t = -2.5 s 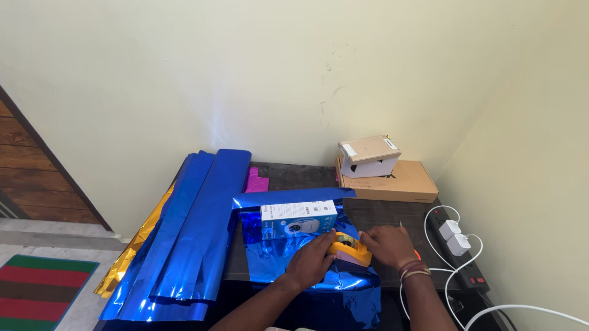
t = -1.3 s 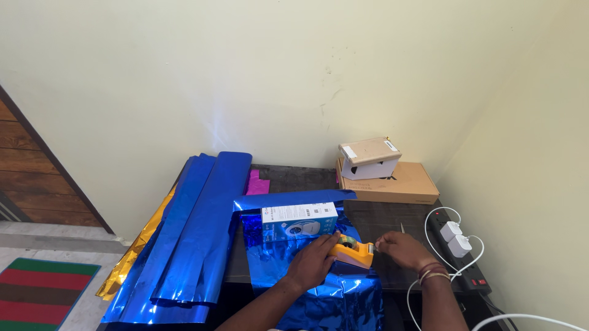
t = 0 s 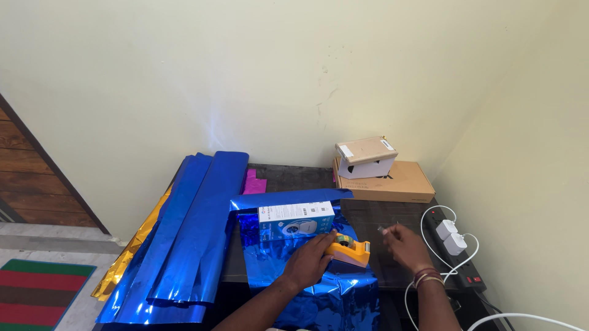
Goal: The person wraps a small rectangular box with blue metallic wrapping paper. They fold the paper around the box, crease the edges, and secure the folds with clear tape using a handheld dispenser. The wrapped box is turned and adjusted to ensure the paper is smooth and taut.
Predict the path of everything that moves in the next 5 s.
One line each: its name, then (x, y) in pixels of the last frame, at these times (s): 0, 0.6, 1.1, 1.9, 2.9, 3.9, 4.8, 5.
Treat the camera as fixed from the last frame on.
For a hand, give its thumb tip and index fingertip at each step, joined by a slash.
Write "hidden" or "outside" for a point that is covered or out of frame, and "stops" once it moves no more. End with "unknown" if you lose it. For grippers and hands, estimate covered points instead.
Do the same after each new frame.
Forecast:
yellow tape dispenser: (349, 250) (345, 250) (361, 232) (364, 231) (373, 237) stops
piece of clear tape: (382, 230) hidden hidden hidden (316, 237) stops
left hand: (331, 258)/(333, 230) (330, 259)/(325, 248) (328, 259)/(324, 244) (327, 255)/(327, 240) (313, 234)/(315, 234) (311, 231)/(313, 229) (313, 233)/(312, 228) (311, 231)/(310, 224)
right hand: (384, 233)/(386, 239) (349, 263)/(349, 229) (362, 248)/(380, 209) (347, 234)/(364, 215) (315, 244)/(313, 238) (321, 240)/(315, 234) (316, 240)/(314, 242) (319, 240)/(317, 242)

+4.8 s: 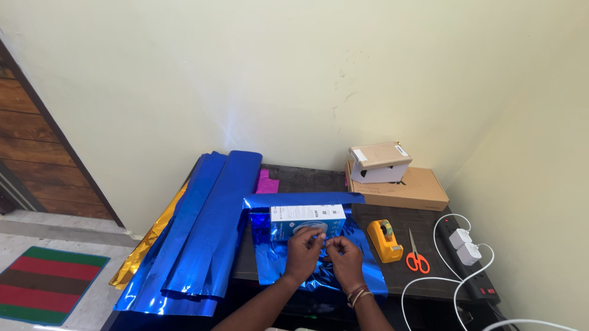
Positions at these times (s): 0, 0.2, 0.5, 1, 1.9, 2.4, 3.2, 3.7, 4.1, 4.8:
cut sheet of blue metallic wrapping paper: (321, 267) (321, 267) (321, 267) (304, 258) (293, 261) (283, 266) (280, 268) (286, 266) (284, 266) (283, 262)
piece of clear tape: (325, 240) (326, 240) (327, 242) (322, 231) (312, 209) (283, 204) (277, 210) hidden hidden hidden
left hand: (325, 235)/(323, 230) (323, 233)/(322, 226) (322, 225)/(321, 211) (292, 230)/(286, 204) (292, 231)/(275, 198) (291, 229)/(277, 203) (285, 231)/(280, 206) (287, 233)/(279, 207) (287, 232)/(276, 202) (285, 234)/(272, 198)
right hand: (327, 243)/(325, 244) (330, 243)/(328, 244) (331, 242)/(328, 242) (328, 245)/(325, 245) (321, 217)/(315, 211) (293, 214)/(283, 212) (288, 213)/(279, 214) (296, 218)/(287, 214) (282, 232)/(273, 210) (287, 231)/(279, 220)

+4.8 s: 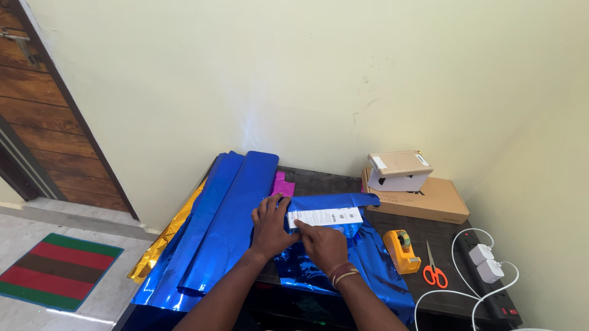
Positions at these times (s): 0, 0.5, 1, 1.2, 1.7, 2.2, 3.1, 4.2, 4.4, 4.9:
yellow tape dispenser: (402, 252) (402, 252) (402, 252) (402, 252) (402, 252) (399, 240) (416, 239) (435, 244) stops
small blue and white box: (324, 221) (331, 221) (336, 219) (336, 220) (338, 216) (338, 217) (342, 216) (344, 208) (355, 207) (355, 207)
cut sheet of blue metallic wrapping paper: (306, 261) (314, 259) (315, 259) (315, 260) (315, 257) (329, 259) (335, 259) (338, 252) (343, 251) (346, 251)
left hand: (299, 235)/(288, 199) (304, 230)/(291, 204) (304, 227)/(290, 201) (305, 228)/(291, 202) (306, 229)/(292, 200) (306, 229)/(291, 201) (306, 229)/(290, 202) (314, 228)/(293, 202) (332, 258)/(322, 228) (326, 300)/(328, 276)
right hand: (302, 232)/(295, 220) (323, 252)/(326, 243) (323, 256)/(326, 247) (324, 255)/(326, 246) (324, 256)/(326, 247) (386, 247)/(408, 225) (404, 245)/(428, 222) (377, 257)/(383, 258) (377, 248)/(385, 250) (380, 231)/(387, 236)

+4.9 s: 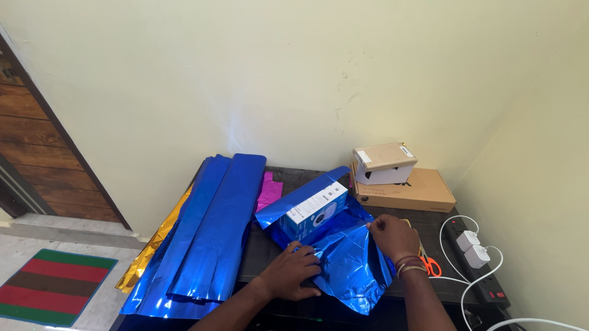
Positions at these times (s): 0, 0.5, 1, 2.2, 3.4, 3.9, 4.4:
cut sheet of blue metallic wrapping paper: (335, 247) (336, 250) (332, 239) (320, 218) (311, 210) (312, 218) (310, 222)
left hand: (318, 297)/(318, 274) (314, 289)/(316, 288) (297, 225)/(296, 228) (274, 216)/(271, 218) (286, 209)/(270, 191) (294, 213)/(273, 221) (274, 201)/(283, 217)
right hand: (367, 225)/(374, 230) (367, 223)/(375, 229) (389, 206)/(390, 215) (397, 207)/(384, 200) (323, 224)/(329, 213) (326, 224)/(330, 209) (324, 223)/(335, 213)

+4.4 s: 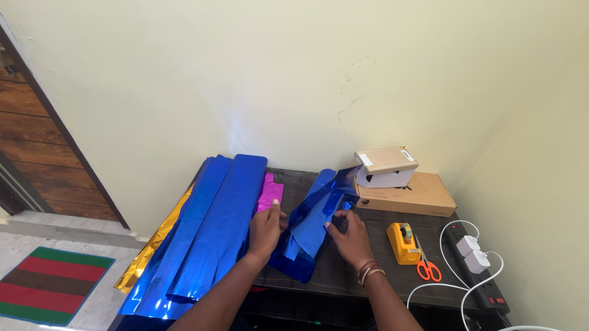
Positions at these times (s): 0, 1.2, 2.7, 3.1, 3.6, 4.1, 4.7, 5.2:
cut sheet of blue metallic wrapping paper: (312, 223) (306, 219) (308, 226) (315, 226) (321, 227) (318, 228) (319, 229) (324, 231)
left hand: (277, 202)/(285, 218) (309, 235)/(307, 230) (271, 223)/(251, 210) (264, 210)/(253, 201) (268, 205)/(261, 194) (300, 245)/(281, 224) (281, 228)/(261, 213) (273, 225)/(259, 215)
right hand: (327, 225)/(337, 215) (324, 238)/(322, 225) (349, 254)/(340, 221) (357, 239)/(355, 219) (374, 216)/(374, 211) (359, 239)/(375, 214) (353, 249)/(380, 221) (389, 242)/(385, 226)

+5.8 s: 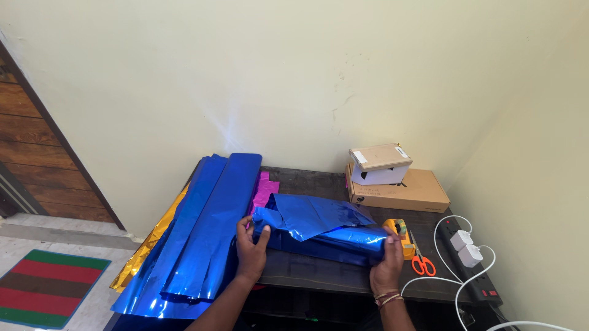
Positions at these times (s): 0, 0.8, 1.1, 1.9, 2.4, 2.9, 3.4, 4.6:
cut sheet of blue metallic wrapping paper: (320, 231) (315, 241) (320, 242) (328, 245) (334, 250) (334, 242) (339, 249) (337, 247)
left hand: (268, 228)/(256, 217) (250, 224)/(244, 216) (287, 238)/(274, 219) (330, 264)/(317, 218) (335, 269)/(333, 237) (337, 277)/(344, 246) (343, 270)/(339, 228) (348, 270)/(339, 217)
right hand: (390, 239)/(384, 229) (365, 244)/(361, 238) (358, 247)/(356, 236) (361, 249)/(363, 235) (354, 258)/(355, 235) (357, 253)/(357, 238) (356, 259)/(359, 242) (360, 255)/(363, 235)

